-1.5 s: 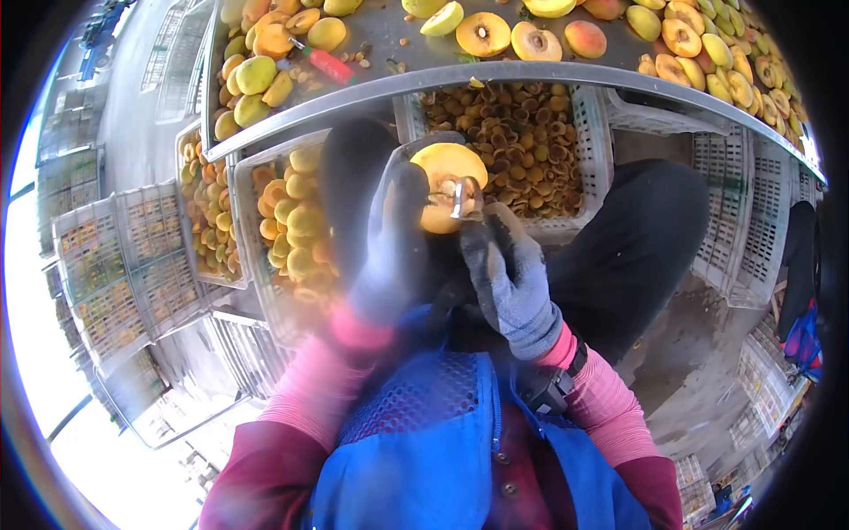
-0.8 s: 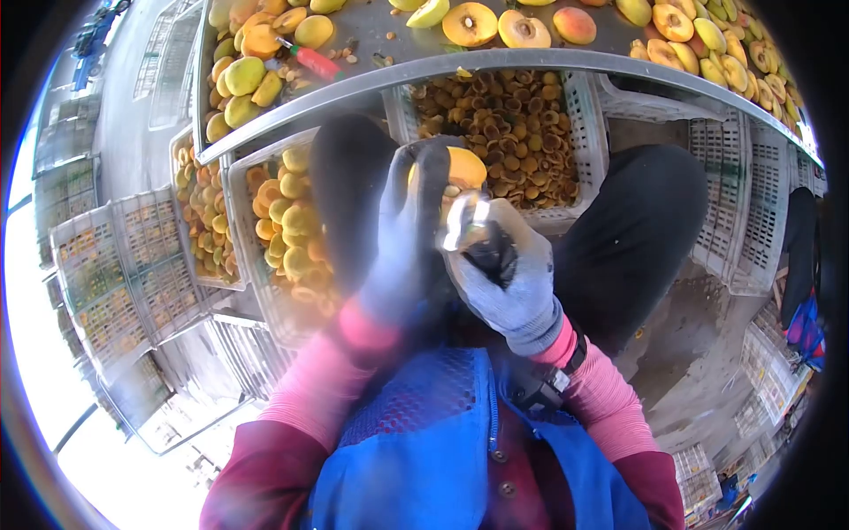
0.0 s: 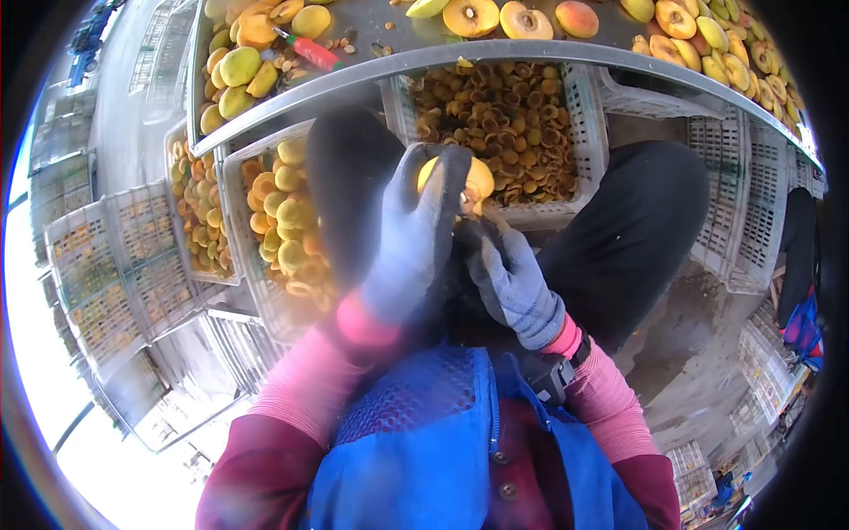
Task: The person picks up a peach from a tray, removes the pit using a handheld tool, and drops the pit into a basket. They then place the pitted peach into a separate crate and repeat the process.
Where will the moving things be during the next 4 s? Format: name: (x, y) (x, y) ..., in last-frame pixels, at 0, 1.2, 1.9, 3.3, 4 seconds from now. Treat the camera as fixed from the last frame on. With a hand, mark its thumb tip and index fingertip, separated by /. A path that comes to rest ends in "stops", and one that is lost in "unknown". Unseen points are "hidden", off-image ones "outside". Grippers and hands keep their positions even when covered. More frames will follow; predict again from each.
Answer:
metal pitting tool: (468, 212) (467, 220) (471, 198) (507, 180) (507, 190)
orange peach half: (459, 182) (330, 214) hidden hidden hidden
orange peach half: (470, 16) (470, 16) (470, 16) (506, 151) (523, 161)
left hand: (458, 175)/(462, 159) (344, 220)/(299, 189) (302, 132)/(301, 121) (486, 127)/(497, 125) (507, 137)/(510, 131)
right hand: (464, 254)/(465, 228) (487, 204)/(463, 246) (491, 196)/(462, 239) (508, 219)/(509, 174) (520, 220)/(489, 219)

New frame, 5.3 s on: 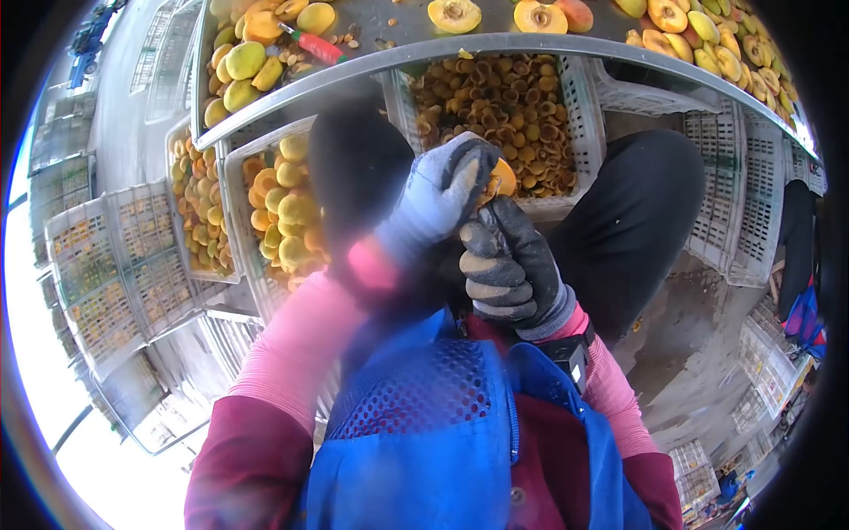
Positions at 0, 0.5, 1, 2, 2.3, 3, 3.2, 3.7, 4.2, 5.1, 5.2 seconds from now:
metal pitting tool: (486, 212) (455, 228) (493, 200) (536, 100) (512, 127) (508, 168) (514, 183) (478, 209) (511, 179) (536, 139) (540, 130)
orange peach half: (496, 179) (467, 200) (387, 198) hidden hidden hidden hidden hidden hidden hidden hidden
pale yellow peach half: (454, 15) (454, 15) (454, 15) (503, 68) (506, 108) (507, 154) (511, 165) (484, 185) (438, 174) hidden hidden
left hand: (491, 163)/(493, 157) (462, 181)/(467, 180) (374, 187)/(374, 166) (523, 39)/(513, 29) (503, 72)/(511, 74) (516, 113)/(535, 121) (519, 132)/(536, 139) (489, 149)/(507, 163) (417, 158)/(435, 147) outside outside
right hand: (503, 197)/(499, 243) (476, 214)/(476, 267) (510, 194)/(492, 227) (550, 130)/(529, 121) (514, 156)/(514, 133) (530, 209)/(493, 213) (526, 186)/(502, 236) (498, 200)/(486, 251) (529, 179)/(509, 207) (542, 145)/(524, 177) (546, 140)/(526, 167)

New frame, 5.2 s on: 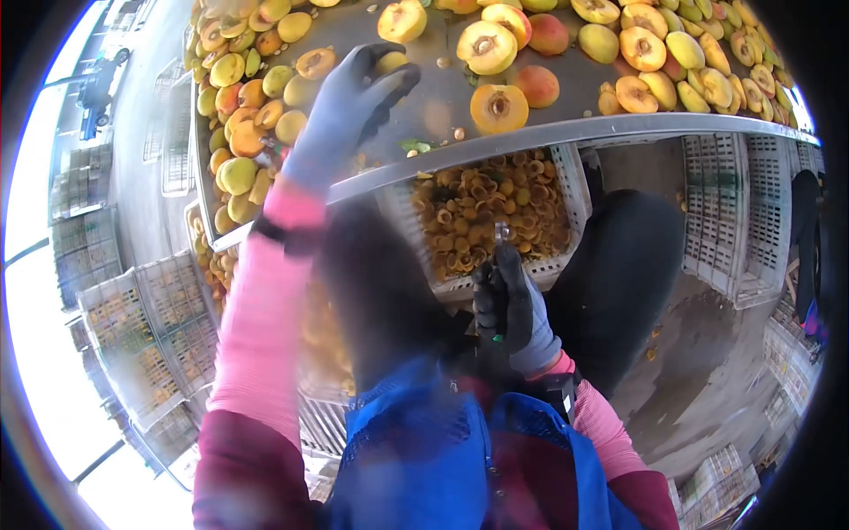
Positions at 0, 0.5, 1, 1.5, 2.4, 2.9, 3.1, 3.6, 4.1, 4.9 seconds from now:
metal pitting tool: (503, 241) (466, 273) (460, 289) (464, 303) (471, 330) (469, 277) (481, 264) (497, 251) (527, 318) (444, 304)
green-skinned peach half: (390, 64) (457, 247) (460, 263) (471, 264) (424, 289) hidden hidden hidden hidden hidden
orange peach half: (499, 109) (499, 109) (499, 109) (499, 109) (499, 109) (499, 109) (499, 109) (387, 149) (429, 184) (433, 282)
red-blushed peach half: (537, 86) (537, 86) (537, 86) (537, 86) (537, 86) (537, 86) (537, 86) (433, 107) (382, 97) (382, 97)
peach pit: hidden (460, 266) (457, 283) (465, 295) (467, 305) (468, 263) (484, 251) (500, 240) (539, 286) hidden
left hand: (405, 76)/(396, 64) (433, 249)/(458, 226) (453, 265)/(461, 242) (459, 269)/(475, 262) (400, 302)/(421, 283) (264, 245)/(255, 234) (487, 116)/(486, 57) (429, 122)/(446, 74) (430, 217)/(427, 151) (416, 278)/(424, 252)
right hand: (508, 252)/(491, 279) (466, 307)/(468, 279) (463, 316)/(451, 293) (472, 312)/(452, 346) (488, 311)/(465, 361) (481, 275)/(461, 313) (491, 265)/(471, 301) (505, 263)/(483, 293) (541, 291)/(494, 339) (446, 328)/(449, 310)

